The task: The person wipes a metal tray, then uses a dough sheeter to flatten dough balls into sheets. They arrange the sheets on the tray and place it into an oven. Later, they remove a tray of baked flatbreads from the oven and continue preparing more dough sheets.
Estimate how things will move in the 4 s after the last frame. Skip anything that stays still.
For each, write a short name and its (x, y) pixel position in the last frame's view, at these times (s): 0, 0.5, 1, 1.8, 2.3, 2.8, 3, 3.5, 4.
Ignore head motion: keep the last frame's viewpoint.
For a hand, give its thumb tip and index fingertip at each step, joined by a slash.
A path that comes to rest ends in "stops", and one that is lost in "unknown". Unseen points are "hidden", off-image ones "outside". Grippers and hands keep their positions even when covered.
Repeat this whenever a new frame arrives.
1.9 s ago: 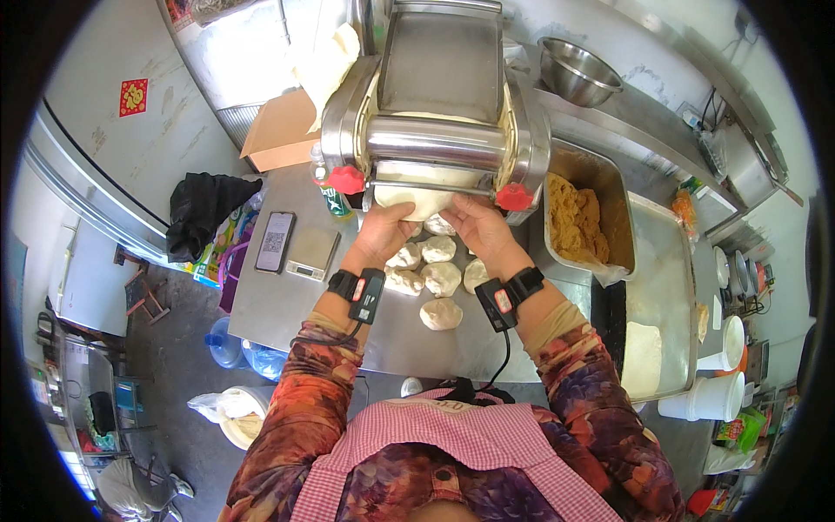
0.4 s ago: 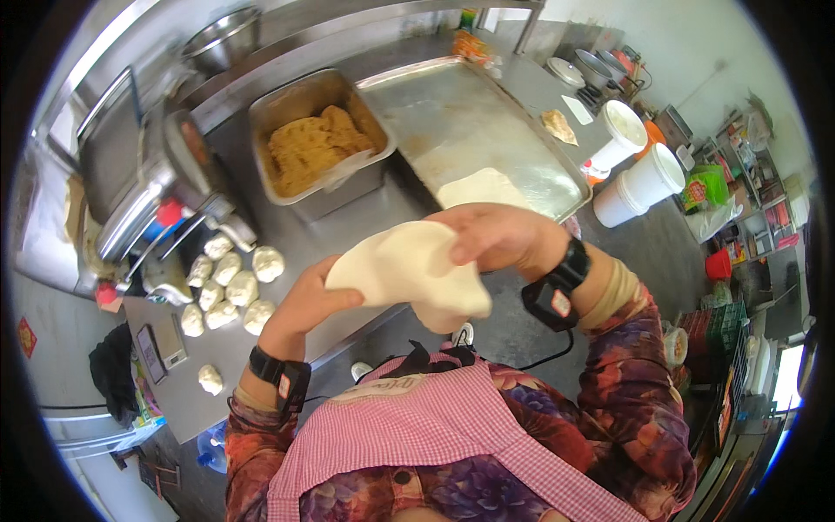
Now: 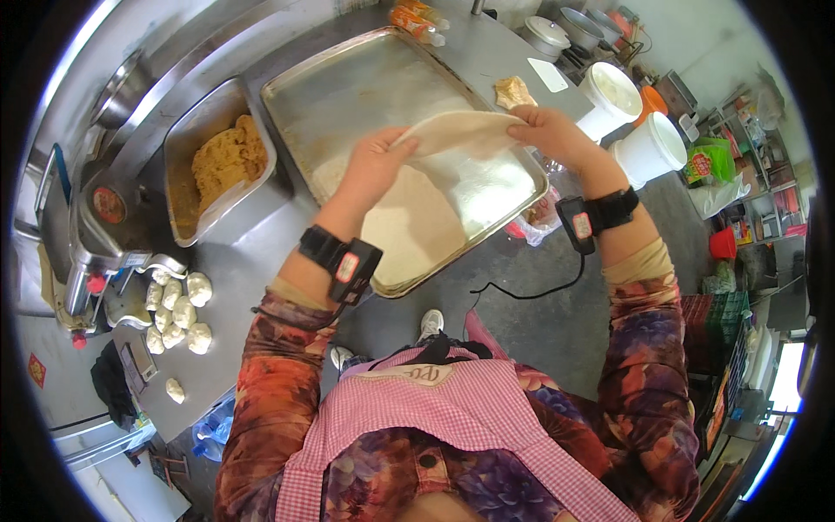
flat dough sheet: (459, 133) (480, 170) stops
piece of white dough: (200, 338) (200, 338) (200, 338) (200, 338) (200, 338) (200, 338) (200, 333) (175, 345) (141, 351)
left hand: (416, 149)/(422, 146) (475, 228)/(477, 215) (434, 167)/(426, 165) (450, 268)/(452, 234) (393, 300)/(389, 287) (277, 300)/(270, 287) (217, 332)/(203, 319) (169, 342)/(176, 324) (151, 351)/(150, 331)
right hand: (511, 137)/(500, 129) (536, 186)/(523, 173) (467, 166)/(477, 140) (470, 249)/(462, 215) (422, 205)/(419, 169) (381, 250)/(365, 240) (336, 265)/(322, 254) (210, 339)/(186, 308) (157, 346)/(144, 330)

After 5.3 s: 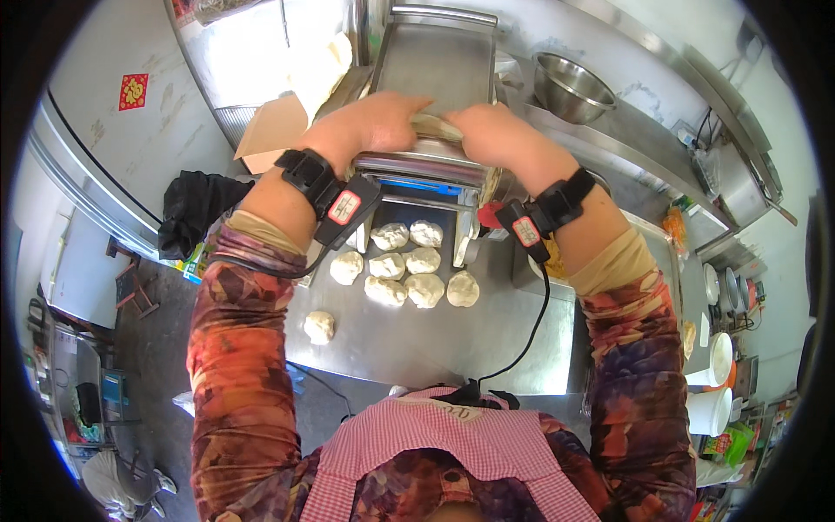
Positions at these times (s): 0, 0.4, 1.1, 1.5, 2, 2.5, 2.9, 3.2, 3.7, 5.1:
piece of white dough: (434, 127) (451, 133) (405, 199) (409, 228) (419, 257) (466, 323) (639, 433) (658, 330) (630, 310) (633, 309)
left hand: (391, 140)/(406, 126) (420, 161)/(434, 140) (398, 200)/(400, 183) (381, 252)/(390, 237) (390, 301)/(395, 277) (420, 363)/(436, 348) (576, 396)/(588, 365) (635, 314)/(635, 303) (606, 292)/(602, 286) (603, 331)/(608, 328)
right hand: (466, 137)/(452, 129) (467, 258)/(445, 248) (437, 209)/(433, 203) (437, 253)/(432, 225) (451, 305)/(443, 273) (509, 338)/(490, 301) (660, 419)/(628, 403) (683, 341)/(675, 326) (649, 325)/(649, 312) (641, 343)/(636, 334)

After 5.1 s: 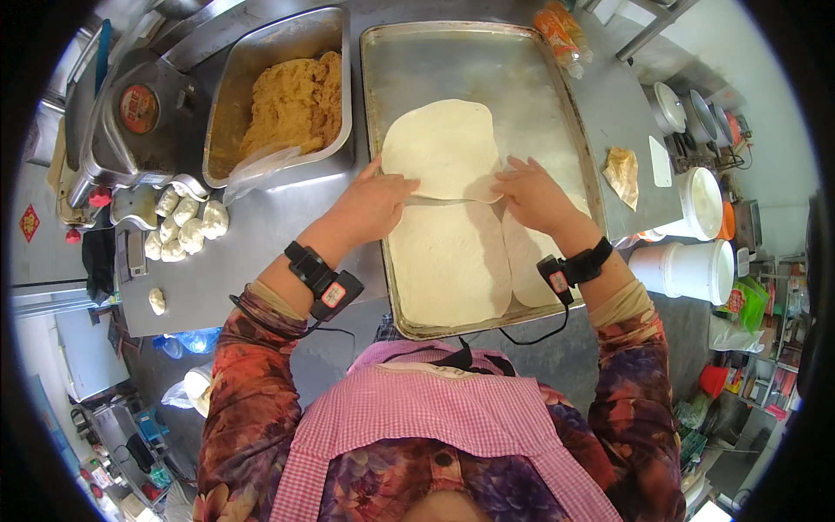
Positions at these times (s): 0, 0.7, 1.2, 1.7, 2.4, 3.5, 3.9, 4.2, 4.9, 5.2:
left hand: (399, 199)/(414, 192) (381, 105)/(385, 103) (380, 136)/(382, 114) (403, 221)/(408, 201) (399, 218)/(402, 202) (407, 219)/(410, 204) (410, 222)/(410, 209) (411, 223)/(413, 206) (459, 205)/(465, 165) (484, 224)/(497, 182)
right hand: (504, 198)/(491, 185) (417, 234)/(410, 198) (406, 197)/(395, 165) (389, 142)/(383, 121) (448, 132)/(458, 110) (425, 226)/(424, 191) (468, 160)/(467, 158) (461, 156)/(463, 154) (564, 242)/(569, 238) (605, 319)/(599, 320)

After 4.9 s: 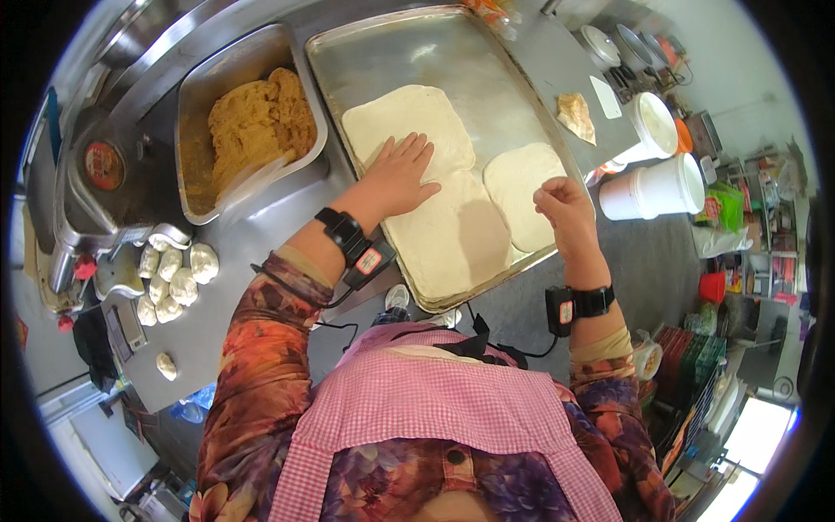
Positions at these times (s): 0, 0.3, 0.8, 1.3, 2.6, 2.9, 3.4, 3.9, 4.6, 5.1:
left hand: (432, 186)/(427, 148) (460, 198)/(460, 156) (466, 188)/(456, 146) (610, 260)/(609, 246) (639, 485)/(639, 485) (632, 514)/(631, 515) outside outside outside outside
right hand: (539, 193)/(543, 189) (597, 253)/(592, 256) (636, 374)/(625, 380) (644, 438)/(636, 439) outside unknown

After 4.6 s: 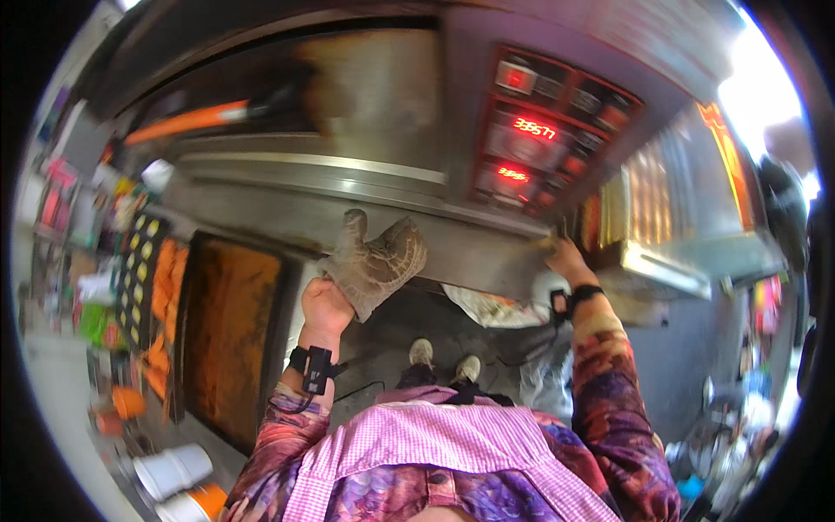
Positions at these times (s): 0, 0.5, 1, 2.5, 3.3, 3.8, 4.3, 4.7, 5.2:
gray oven mitt: (376, 261) (238, 199) (253, 116) (299, 96) (221, 411) (287, 431) outside outside (71, 173)
metal tongs: (564, 228) (563, 243) (577, 267) (547, 314) (515, 346) (454, 359) (402, 387) (480, 467) (780, 242)
oven door with orange handle: (267, 111) (267, 111) (266, 125) (130, 298) stops
tray of baked flatbreads: hidden hidden hidden (335, 66) (261, 241) (265, 290) (198, 428) (97, 409) outside
left hand: (328, 277)/(345, 255) (238, 217)/(240, 196) (274, 157)/(278, 145) (329, 108)/(317, 88) (247, 360)/(239, 349) (295, 388)/(297, 378) (211, 508)/(207, 495) (139, 495)/(134, 471) (141, 216)/(141, 197)
right hand: (547, 260)/(547, 245) (550, 271)/(571, 243) (578, 316)/(587, 296) (552, 380)/(567, 342) (544, 399)/(544, 366) (469, 393)/(466, 377) (416, 429)/(397, 404) outside/(482, 480) (770, 299)/(765, 301)

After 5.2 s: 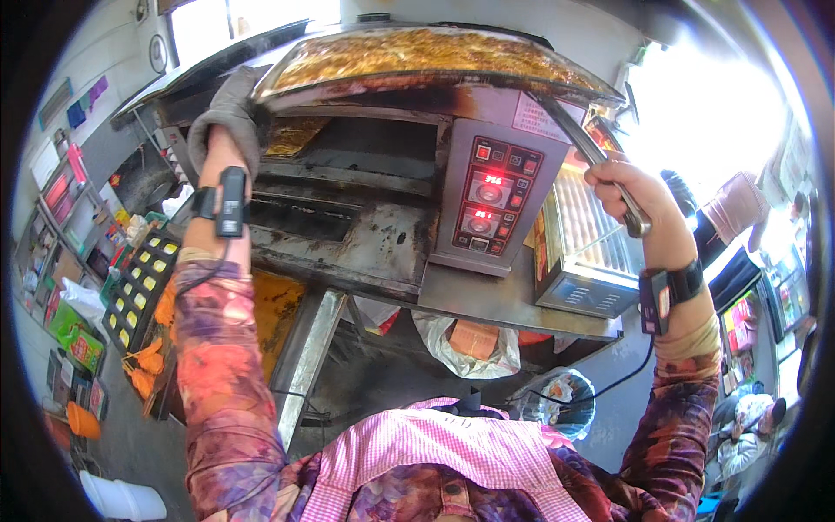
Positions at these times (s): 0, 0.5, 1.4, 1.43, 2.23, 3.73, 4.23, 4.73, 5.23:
gray oven mitt: (231, 115) (334, 333) (312, 182) (316, 178) (435, 282) hidden hidden hidden hidden
metal tongs: (590, 154) (560, 307) (522, 240) (520, 244) hidden hidden hidden hidden hidden
oven door with orange handle: (313, 231) (313, 231) (341, 181) (343, 179) (332, 167) hidden hidden hidden hidden
left hand: (250, 184)/(245, 176) (326, 315)/(325, 317) (321, 172)/(321, 170) (322, 166)/(322, 165) (420, 261)/(424, 262) unknown
right hand: (596, 171)/(597, 175) (568, 339)/(564, 333) (514, 262)/(529, 259) (514, 261)/(528, 258) (608, 436)/(605, 429) unknown

